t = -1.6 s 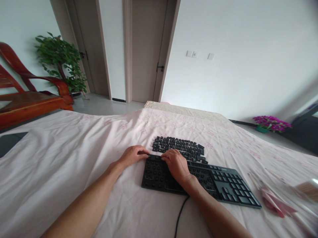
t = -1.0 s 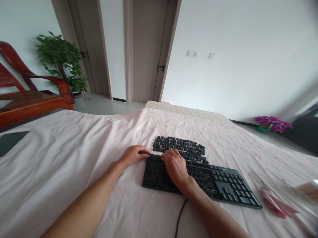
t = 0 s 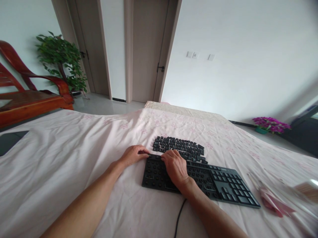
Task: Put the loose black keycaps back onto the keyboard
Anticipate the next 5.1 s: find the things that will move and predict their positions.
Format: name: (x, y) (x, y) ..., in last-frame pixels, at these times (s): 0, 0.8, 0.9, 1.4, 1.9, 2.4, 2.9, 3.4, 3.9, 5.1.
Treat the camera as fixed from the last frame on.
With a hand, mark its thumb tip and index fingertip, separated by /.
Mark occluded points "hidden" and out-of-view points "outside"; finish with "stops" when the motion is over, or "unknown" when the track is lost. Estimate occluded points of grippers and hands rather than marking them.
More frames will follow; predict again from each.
right hand: (163, 157)/(162, 160) (165, 156)/(163, 157) (165, 156)/(163, 157) (164, 155)/(162, 156) (164, 156)/(162, 156) (163, 157)/(161, 158) (163, 158)/(162, 161) (165, 164)/(159, 161) (175, 150)/(168, 146) (171, 136)/(169, 136)

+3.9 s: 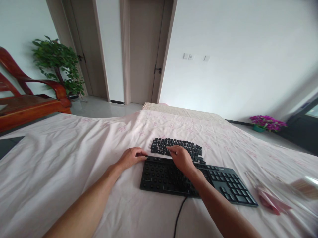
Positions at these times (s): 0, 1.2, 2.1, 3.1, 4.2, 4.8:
black keycap: hidden (167, 139) (165, 137) (163, 160) stops
right hand: (172, 152)/(166, 148) (169, 138)/(167, 137) (167, 136)/(165, 137) (165, 159)/(163, 159) (165, 159)/(163, 163) (166, 160)/(161, 163)

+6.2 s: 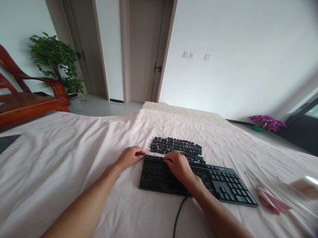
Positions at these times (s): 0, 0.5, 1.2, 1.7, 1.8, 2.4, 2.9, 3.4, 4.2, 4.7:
right hand: (166, 160)/(163, 161) (166, 159)/(163, 160) (166, 159)/(161, 157) (166, 159)/(162, 159) (166, 159)/(162, 159) (168, 163)/(162, 163) (166, 158)/(163, 159) (166, 159)/(163, 163) (175, 148)/(168, 146) (173, 137)/(171, 138)

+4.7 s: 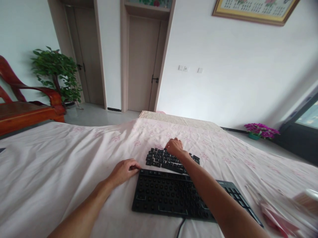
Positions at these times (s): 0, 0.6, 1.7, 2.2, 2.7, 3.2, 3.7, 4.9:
black keycap: (166, 149) (164, 147) (163, 174) stops
black keycap: hidden hidden hidden hidden hidden (169, 151) (168, 148) (170, 175)
right hand: (169, 148)/(167, 149) (164, 147)/(164, 146) (165, 173)/(164, 178) (166, 181)/(163, 177) (174, 161)/(168, 161) (173, 150)/(169, 151) (169, 147)/(168, 148) (171, 175)/(170, 177)

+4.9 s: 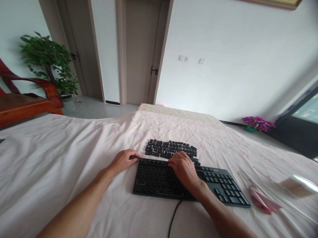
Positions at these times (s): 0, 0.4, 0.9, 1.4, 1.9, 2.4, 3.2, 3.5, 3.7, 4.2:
black keycap: hidden hidden hidden hidden (173, 142) (171, 140) (173, 161) (172, 163) stops
right hand: (169, 163)/(168, 165) (170, 163)/(168, 164) (170, 162)/(169, 166) (172, 171)/(167, 167) (176, 142)/(173, 142) (172, 139)/(170, 141) (176, 160)/(172, 160) (175, 163)/(172, 165) (175, 163)/(173, 166) (175, 166)/(174, 169)

